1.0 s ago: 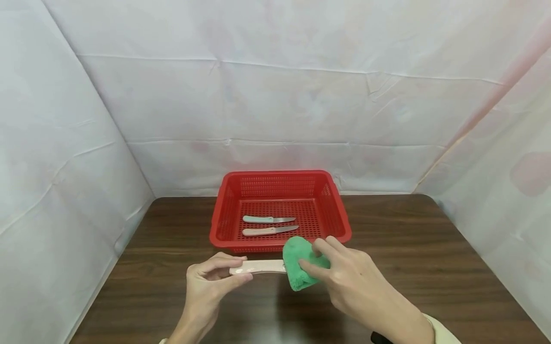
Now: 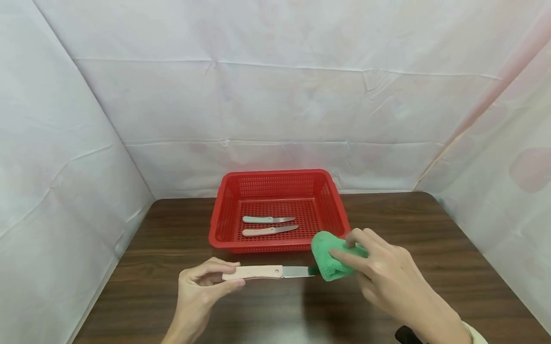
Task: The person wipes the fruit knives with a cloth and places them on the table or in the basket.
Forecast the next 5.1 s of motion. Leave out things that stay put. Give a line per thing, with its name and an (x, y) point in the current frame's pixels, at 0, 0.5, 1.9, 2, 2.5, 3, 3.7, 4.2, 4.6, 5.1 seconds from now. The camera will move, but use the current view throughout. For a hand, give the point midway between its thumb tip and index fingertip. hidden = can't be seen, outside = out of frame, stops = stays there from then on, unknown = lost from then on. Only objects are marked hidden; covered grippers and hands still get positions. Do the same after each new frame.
fruit knife with pale pink handle: (275, 271) (282, 273) (273, 277) (275, 277) (277, 274) (270, 275) (271, 274) (278, 276) (273, 276) (263, 268)
green cloth: (333, 256) (309, 265) (328, 262) (323, 262) (302, 271) (316, 274) (325, 263) (302, 273) (317, 275) (338, 276)
left hand: (236, 279) (244, 281) (235, 286) (237, 286) (239, 283) (229, 284) (230, 285) (239, 285) (233, 285) (225, 282)
right hand: (348, 261) (322, 267) (344, 265) (339, 265) (313, 275) (327, 277) (339, 267) (311, 273) (328, 277) (351, 279)

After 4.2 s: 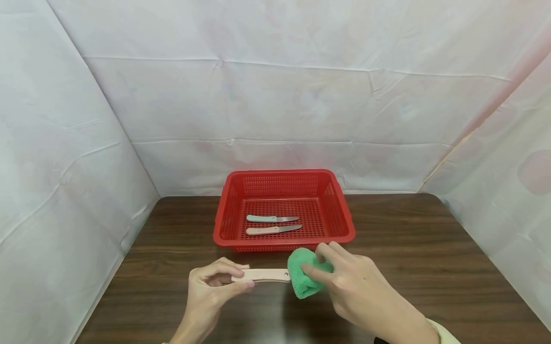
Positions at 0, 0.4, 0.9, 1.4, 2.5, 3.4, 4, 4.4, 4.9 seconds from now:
fruit knife with pale pink handle: (282, 275) (277, 275) (268, 267) (274, 272) (284, 274) (274, 276) (278, 273) (281, 274) (273, 274)
green cloth: (307, 272) (322, 275) (343, 276) (343, 278) (309, 270) (329, 275) (318, 263) (305, 271) (320, 273)
left hand: (244, 284) (237, 283) (230, 280) (237, 272) (248, 281) (233, 283) (240, 280) (242, 280) (233, 281)
right hand: (316, 273) (333, 277) (356, 279) (356, 281) (321, 270) (342, 279) (331, 266) (315, 273) (333, 277)

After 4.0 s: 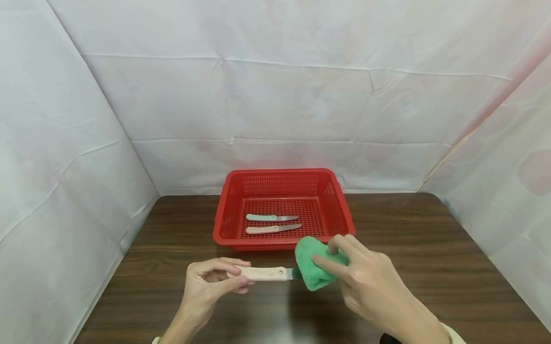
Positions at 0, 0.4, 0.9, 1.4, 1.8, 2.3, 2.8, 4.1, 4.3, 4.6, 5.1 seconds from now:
fruit knife with pale pink handle: (278, 273) (281, 274) (273, 274) (271, 273) (276, 275) (280, 273) (274, 275) (286, 272) (280, 271) (271, 267) (268, 241)
green cloth: (318, 263) (305, 271) (320, 273) (328, 268) (319, 263) (303, 270) (320, 274) (311, 270) (320, 272) (335, 268) (350, 274)
left hand: (239, 280) (242, 280) (232, 281) (231, 281) (238, 282) (242, 279) (233, 281) (246, 276) (240, 275) (232, 271) (234, 245)
right hand: (331, 266) (315, 273) (333, 277) (342, 273) (334, 267) (315, 274) (331, 278) (322, 274) (332, 275) (348, 272) (363, 276)

